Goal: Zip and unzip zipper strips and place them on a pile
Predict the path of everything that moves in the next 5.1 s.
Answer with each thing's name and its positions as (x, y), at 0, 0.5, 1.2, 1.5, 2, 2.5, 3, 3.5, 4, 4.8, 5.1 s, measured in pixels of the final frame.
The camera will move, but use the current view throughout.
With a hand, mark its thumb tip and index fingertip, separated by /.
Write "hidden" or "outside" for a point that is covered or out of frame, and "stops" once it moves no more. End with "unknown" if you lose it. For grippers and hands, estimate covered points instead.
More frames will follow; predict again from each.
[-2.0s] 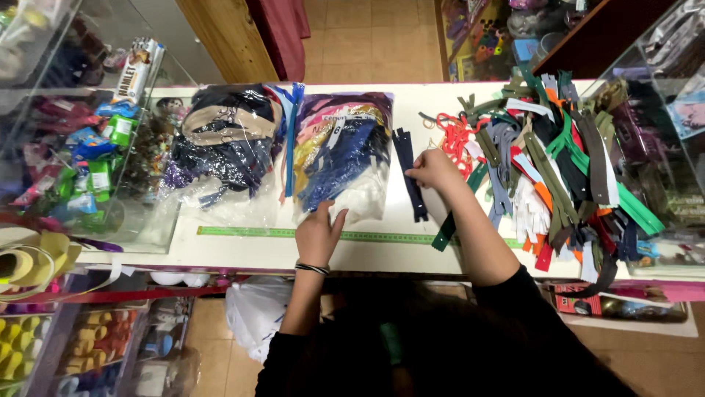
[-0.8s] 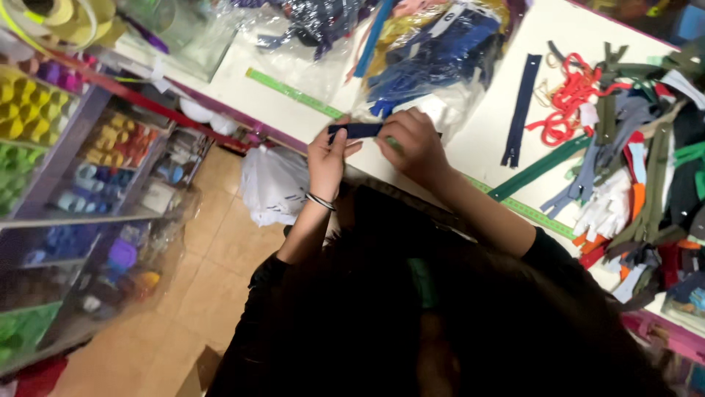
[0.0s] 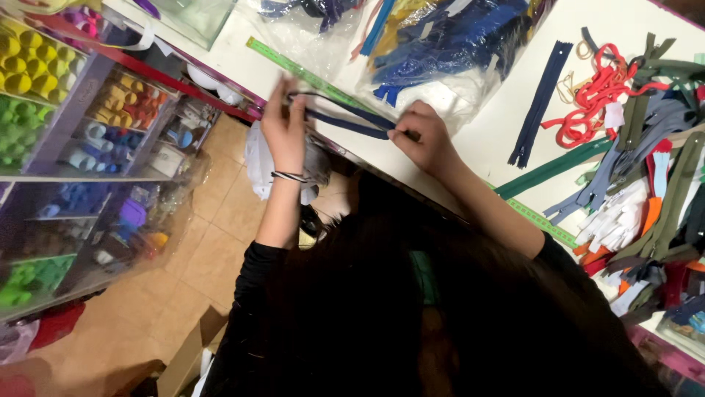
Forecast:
navy zipper: (344, 114) (347, 102) (338, 117) (342, 114) (321, 109) (289, 81) (325, 99) (405, 109) (423, 99) (405, 95) (405, 95)
navy zipper: (540, 105) (540, 105) (540, 105) (540, 105) (540, 105) (540, 105) (540, 105) (540, 105) (557, 116) (418, 101) (389, 114)
left hand: (309, 96)/(290, 79) (378, 134)/(375, 130) (298, 100)/(298, 94) (304, 111)/(308, 101) (288, 100)/(286, 83) (263, 72)/(254, 51) (299, 95)/(292, 95) (406, 98)/(401, 100) (422, 83)/(411, 85) (360, 117)/(354, 113) (343, 122)/(342, 120)
right hand: (389, 132)/(397, 136) (384, 141)/(387, 132) (380, 147)/(378, 142) (380, 153)/(381, 145) (369, 157)/(362, 142) (335, 152)/(335, 116) (353, 127)/(351, 108) (416, 99)/(424, 80) (539, 109)/(556, 124) (394, 110)/(385, 143) (349, 130)/(352, 131)

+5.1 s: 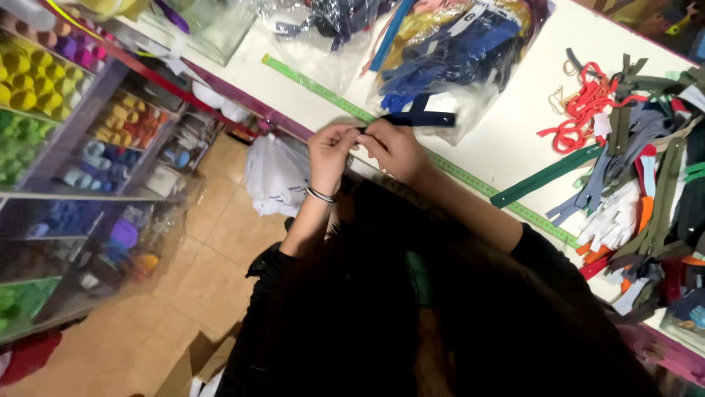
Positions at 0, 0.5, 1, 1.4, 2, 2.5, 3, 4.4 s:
navy zipper: (405, 119) (402, 117) (352, 113) (348, 107) (335, 116) (342, 115) (344, 117) (371, 106)
left hand: (356, 131)/(356, 129) (360, 133)/(357, 131) (340, 119)/(330, 116) (368, 129)/(367, 127) (296, 94)/(297, 98) (321, 98)/(304, 87) (312, 96)/(312, 96) (332, 117)/(328, 121)
right hand: (365, 136)/(367, 138) (367, 140)/(366, 149) (384, 122)/(386, 131) (377, 137)/(387, 123) (372, 138)/(366, 133) (381, 135)/(376, 143) (376, 141)/(371, 136) (394, 133)/(398, 122)

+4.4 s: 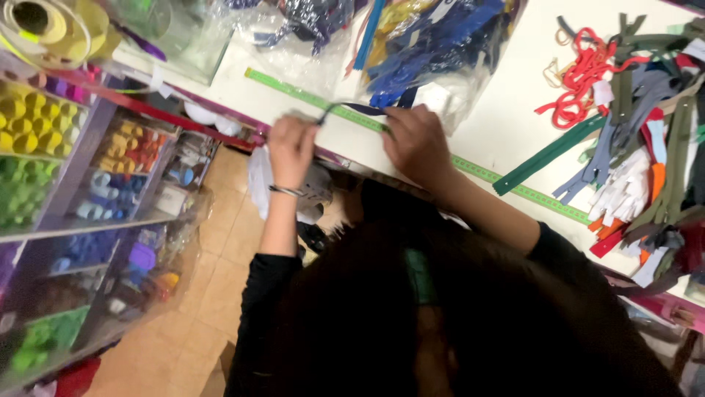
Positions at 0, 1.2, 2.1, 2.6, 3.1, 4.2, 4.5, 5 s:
clear plastic bag of blue, yellow and pink zippers: (438, 50) (446, 41) (447, 44) (451, 45) (450, 39) (448, 50) stops
dark green zipper: (548, 154) (548, 154) (548, 154) (548, 154) (548, 154) (542, 174) stops
left hand: (316, 126)/(313, 129) (362, 107)/(358, 115) (394, 121)/(369, 122) (393, 115)/(379, 128) (391, 109)/(378, 122) (422, 154)/(427, 147) (560, 192)/(570, 181) (567, 195)/(572, 189)
right hand: (381, 133)/(383, 122) (414, 75)/(406, 67) (417, 50)/(425, 8) (410, 53)/(441, 26) (413, 43)/outside (584, 193)/(579, 185) (601, 220)/(603, 211) (606, 225)/(605, 220)

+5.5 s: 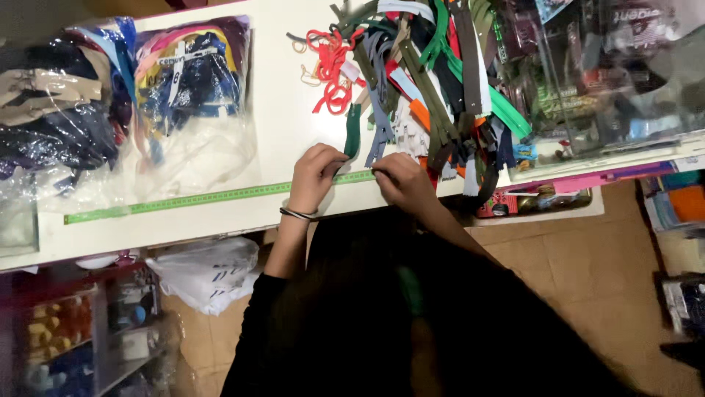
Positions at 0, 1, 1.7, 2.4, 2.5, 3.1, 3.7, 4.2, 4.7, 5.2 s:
dark green zipper: (350, 143) (280, 110) (273, 107) (202, 82) stops
bright green zipper: (504, 110) (504, 110) (504, 110) (452, 89) (390, 107) (268, 91) (278, 98) (273, 92) (270, 109) (265, 107)
green zipper: (438, 33) (438, 33) (438, 33) (438, 33) (438, 33) (435, 31) (419, 54) (300, 114) (282, 113) (278, 116)
left hand: (341, 159)/(347, 158) (295, 127)/(288, 120) (309, 97)/(309, 91) (327, 104)/(329, 97) (335, 113)/(337, 98) (275, 93)/(262, 83) (304, 109)/(296, 92) (305, 100)/(302, 95) (289, 105)/(278, 83) (279, 92)/(268, 83)
right hand: (376, 174)/(371, 167) (372, 177)/(367, 175) (444, 93)/(442, 84) (410, 83)/(420, 65) (367, 93)/(379, 71) (438, 69)/(418, 52) (405, 58)/(400, 50) (310, 71)/(307, 58) (387, 42)/(382, 37) (397, 44)/(396, 36)

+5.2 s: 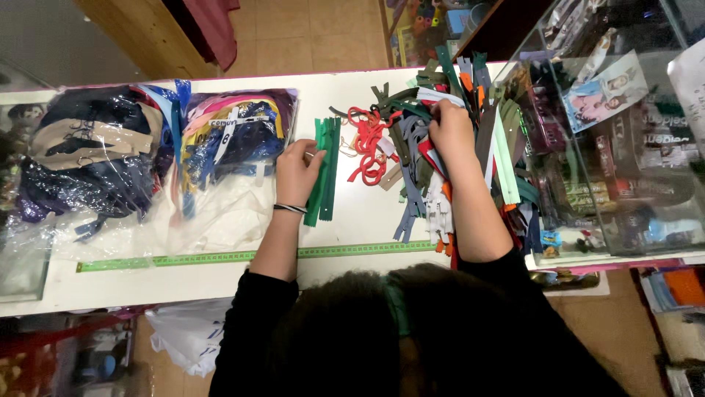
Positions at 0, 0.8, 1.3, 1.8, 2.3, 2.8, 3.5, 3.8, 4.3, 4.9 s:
dark green zipper: hidden hidden hidden (435, 123) (419, 144) (327, 177) (318, 181) (313, 173) (323, 177) (323, 177)
left hand: (324, 153)/(316, 144) (329, 149)/(329, 147) (333, 151)/(333, 149) (336, 153)/(336, 150) (342, 155)/(346, 152) (328, 153)/(325, 159) (334, 161)/(319, 152) (339, 177)/(342, 175) (342, 176)/(344, 162) (349, 181)/(351, 168)
right hand: (435, 122)/(435, 115) (429, 120)/(428, 111) (431, 116)/(426, 112) (428, 120)/(429, 113) (431, 115)/(419, 116) (350, 195)/(340, 189) (351, 198)/(346, 193) (422, 141)/(419, 136) (450, 160)/(453, 148) (450, 158)/(451, 147)

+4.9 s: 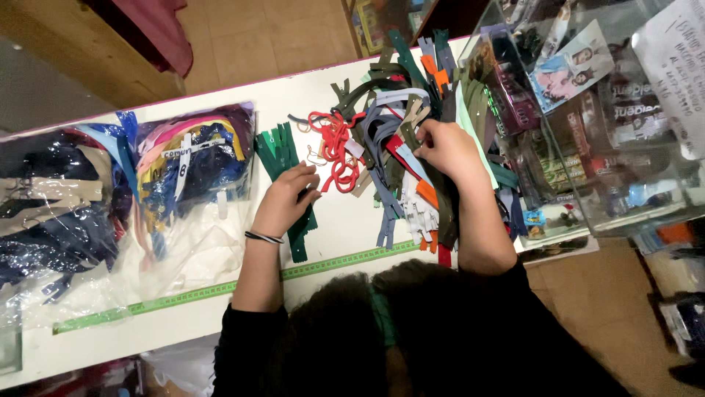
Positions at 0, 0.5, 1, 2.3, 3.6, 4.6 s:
dark teal-green zipper: (407, 60) (407, 60) (408, 70) (290, 187) (299, 193) (299, 193)
left hand: (320, 193)/(320, 179) (323, 193)/(324, 181) (319, 193)/(321, 182) (273, 160)/(275, 163) (274, 161)/(273, 167) (276, 167)/(276, 170)
right hand: (420, 153)/(420, 142) (427, 71)/(430, 69) (413, 81)/(418, 78) (305, 192)/(304, 195) (368, 116)/(361, 114) (386, 103)/(384, 92)

